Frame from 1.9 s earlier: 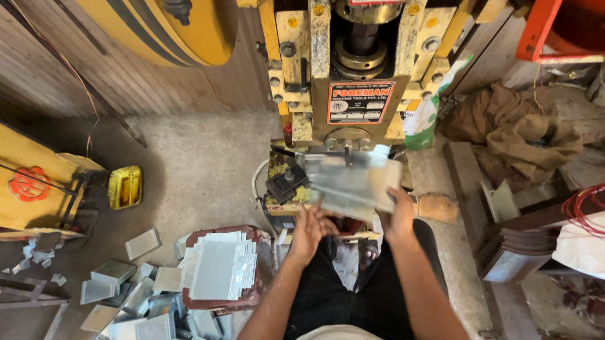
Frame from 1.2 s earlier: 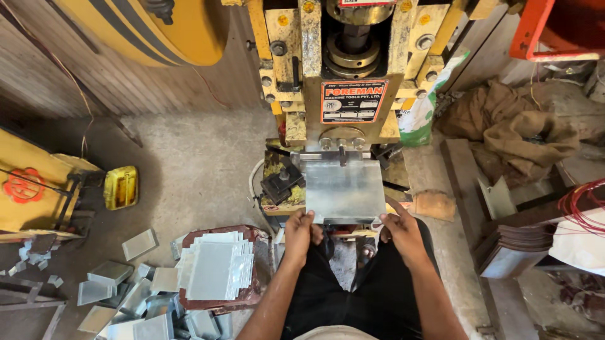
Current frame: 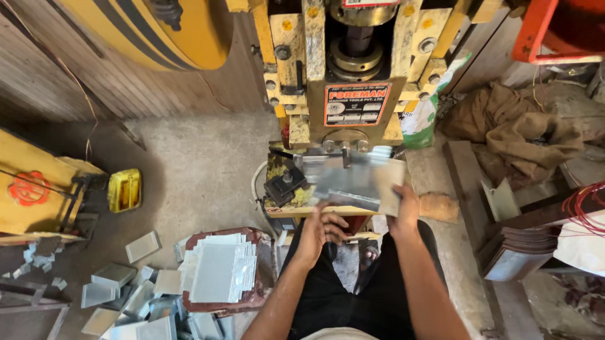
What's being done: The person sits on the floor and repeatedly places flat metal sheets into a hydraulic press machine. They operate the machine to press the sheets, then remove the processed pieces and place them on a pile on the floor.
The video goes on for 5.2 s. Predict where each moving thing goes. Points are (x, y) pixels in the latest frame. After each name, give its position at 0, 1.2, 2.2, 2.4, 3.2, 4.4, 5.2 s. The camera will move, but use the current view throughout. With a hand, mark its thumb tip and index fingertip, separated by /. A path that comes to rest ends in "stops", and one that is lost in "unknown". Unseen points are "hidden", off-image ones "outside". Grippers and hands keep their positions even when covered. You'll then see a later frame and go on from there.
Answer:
galvanized metal sheet: (359, 184) (346, 185) (350, 188) (344, 179) (347, 170) (189, 296) outside
left hand: (311, 207)/(334, 204) (338, 237)/(347, 237) (324, 212)/(317, 193) (320, 199)/(310, 181) (322, 190)/(301, 185) (207, 310)/(220, 307) (231, 285)/(195, 301)
right hand: (395, 186)/(392, 181) (356, 213)/(355, 209) (363, 210)/(386, 187) (358, 201)/(376, 177) (363, 194)/(388, 171) (300, 278)/(292, 258) (331, 254)/(327, 249)

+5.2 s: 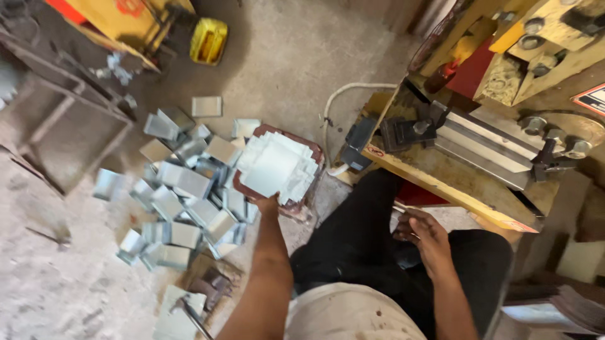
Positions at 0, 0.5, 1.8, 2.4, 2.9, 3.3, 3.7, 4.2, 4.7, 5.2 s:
galvanized metal sheet: (273, 166) (270, 168) (274, 168) (296, 146) (467, 192) (486, 212) (475, 188) (457, 179) (473, 171) (475, 177)
left hand: (279, 187)/(244, 184) (270, 191)/(262, 194) (266, 187)/(253, 196) (281, 156)/(281, 152) (395, 189)/(401, 184) (447, 201)/(464, 194) (406, 183)/(410, 192) (396, 185)/(393, 179) (411, 172)/(415, 172) (390, 154)/(418, 161)
right hand: (412, 218)/(405, 211) (404, 216)/(397, 210) (407, 214)/(400, 212) (418, 215)/(408, 212) (461, 216)/(427, 221) (493, 242)/(479, 221) (480, 228)/(474, 208) (482, 227)/(481, 206) (499, 215)/(502, 196) (540, 221)/(505, 193)

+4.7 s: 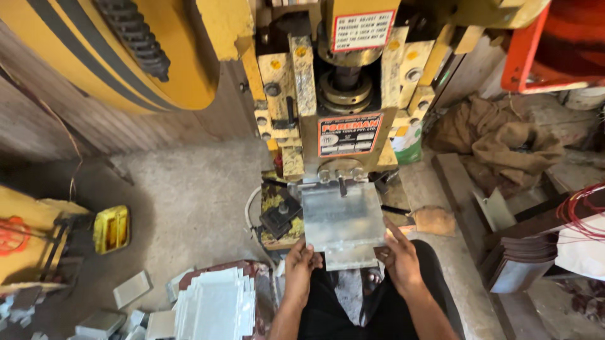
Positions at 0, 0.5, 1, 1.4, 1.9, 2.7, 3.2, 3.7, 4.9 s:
galvanized metal sheet: (343, 219) (345, 223) (360, 214) (338, 225) (338, 215) (340, 211) (340, 205) (336, 208) (335, 200)
left hand: (310, 245)/(316, 241) (285, 242)/(312, 232) (299, 247)/(323, 228) (319, 241)/(320, 232) (305, 245)/(312, 240) (292, 232)/(313, 232) (289, 225)/(325, 238) (307, 233)/(307, 224) (340, 208)/(348, 222)
right hand: (387, 236)/(384, 219) (408, 225)/(380, 218) (397, 231)/(399, 228) (401, 257)/(394, 256) (388, 238)/(377, 229) (397, 227)/(377, 224) (388, 195)/(371, 200) (351, 240)/(347, 237) (375, 230)/(357, 232)

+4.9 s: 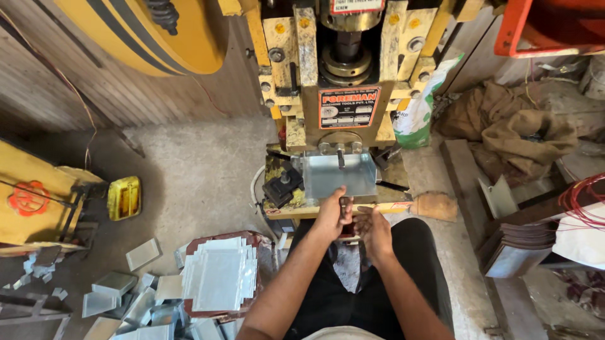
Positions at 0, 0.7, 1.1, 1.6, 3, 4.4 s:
galvanized metal sheet: (339, 177) (345, 180) (343, 176) (343, 174) (195, 333) (171, 317)
galvanized metal sheet: (218, 276) (218, 276) (218, 276) (218, 276) (218, 276) (214, 289)
left hand: (343, 185)/(351, 199) (327, 213)/(308, 189) (319, 201)/(307, 179) (315, 197)/(303, 188) outside (222, 316)/(231, 334)
right hand: (377, 209)/(360, 210) (352, 209)/(379, 187) (359, 198)/(378, 178) (356, 200)/(379, 179) (299, 272)/(292, 267) (322, 259)/(317, 257)

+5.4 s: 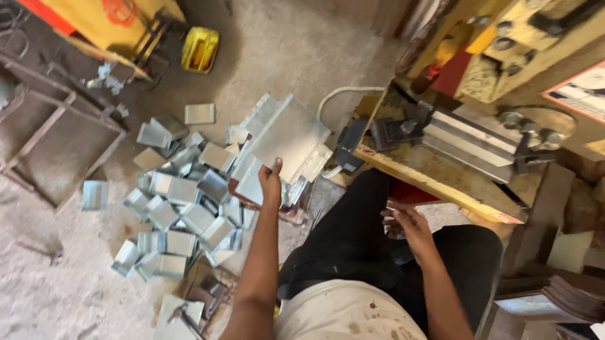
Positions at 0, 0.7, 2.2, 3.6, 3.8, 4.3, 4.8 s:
galvanized metal sheet: (283, 151) (431, 189) (442, 160) (444, 153) (441, 153) (459, 143) (476, 162)
left hand: (280, 160)/(280, 159) (398, 175)/(411, 170) (381, 141)/(401, 153) (398, 158)/(403, 163) (392, 154)/(397, 161) (379, 143)/(402, 156) (424, 165)/(432, 164)
right hand: (397, 211)/(389, 205) (460, 219)/(454, 200) (500, 193)/(479, 176) (470, 204)/(479, 185) (484, 197)/(479, 182) (509, 193)/(490, 185) (476, 194)/(490, 183)

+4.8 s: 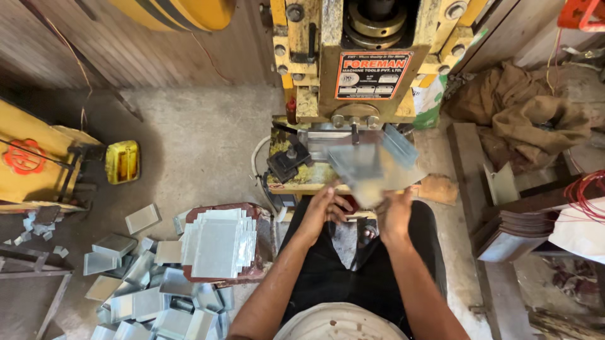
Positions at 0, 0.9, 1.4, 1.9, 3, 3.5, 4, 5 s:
galvanized metal sheet: (372, 165) (345, 166) (350, 157) (346, 189) (350, 155) (354, 151) (317, 212) (171, 312)
galvanized metal sheet: (216, 245) (216, 245) (216, 245) (216, 245) (216, 245) (216, 245) (216, 245) (219, 257)
left hand: (329, 188)/(341, 183) (335, 222)/(345, 222) (357, 166)/(361, 182) (284, 187)/(318, 186) (324, 179)/(303, 162) (329, 178)/(314, 154) (287, 229)/(287, 237) (222, 276)/(219, 287)
right hand: (385, 191)/(393, 176) (354, 193)/(351, 192) (390, 195)/(371, 195) (373, 194)/(384, 174) (365, 179)/(386, 160) (373, 170)/(383, 150) (340, 215)/(347, 193) (321, 246)/(316, 242)

